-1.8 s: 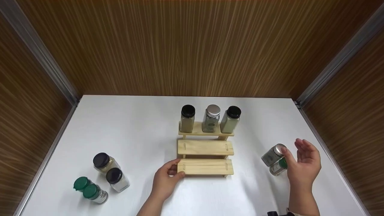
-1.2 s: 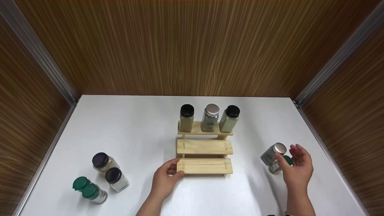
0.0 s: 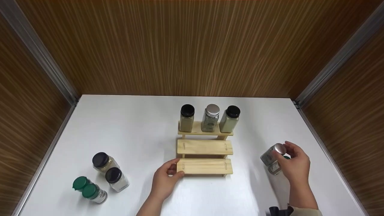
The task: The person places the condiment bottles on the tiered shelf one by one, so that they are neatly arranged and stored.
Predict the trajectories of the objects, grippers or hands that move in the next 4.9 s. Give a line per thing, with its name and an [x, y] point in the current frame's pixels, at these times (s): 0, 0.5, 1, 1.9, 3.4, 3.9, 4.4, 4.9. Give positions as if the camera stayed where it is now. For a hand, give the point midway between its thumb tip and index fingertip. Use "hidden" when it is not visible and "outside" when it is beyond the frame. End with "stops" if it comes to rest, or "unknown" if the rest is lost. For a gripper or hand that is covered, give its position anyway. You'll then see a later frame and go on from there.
silver-capped glass herb jar: [272, 154] [267, 155] [258, 157] [256, 159] [243, 151] [221, 146] [201, 144] [193, 141]
right hand: [283, 146] [276, 146] [266, 149] [260, 153] [245, 147] [223, 141] [204, 139] [195, 136]

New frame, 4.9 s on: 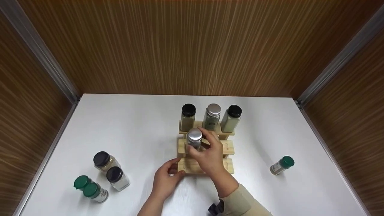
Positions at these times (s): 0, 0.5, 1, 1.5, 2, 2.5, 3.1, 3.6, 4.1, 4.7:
small green-capped spice bottle: [282, 166] [282, 166] [282, 166] [282, 166] [282, 166] [282, 166] [282, 166] [283, 166] [272, 164] [252, 154]
right hand: [196, 135] [192, 134] [190, 134] [198, 136] [239, 137] [291, 144] [293, 158] [288, 161] [276, 160] [256, 150]

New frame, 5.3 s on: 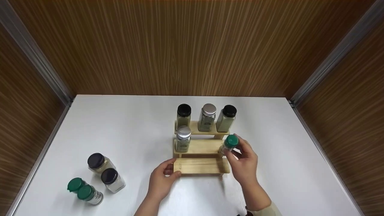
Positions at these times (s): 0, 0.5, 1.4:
small green-capped spice bottle: [229, 145] [213, 141] [206, 139]
right hand: [232, 141] [217, 137] [210, 137]

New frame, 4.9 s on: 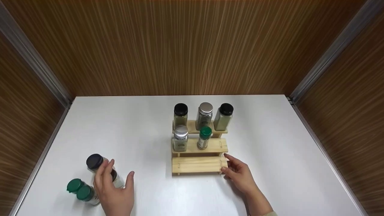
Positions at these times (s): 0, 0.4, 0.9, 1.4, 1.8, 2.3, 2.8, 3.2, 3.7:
black-capped jar of white seasoning: [116, 179] [121, 176] [122, 174] [129, 170] [129, 170] [135, 171] [150, 171] [165, 165] [187, 161]
left hand: [127, 165] [128, 165] [128, 164] [136, 162] [136, 163] [142, 165] [158, 164] [173, 159] [194, 156]

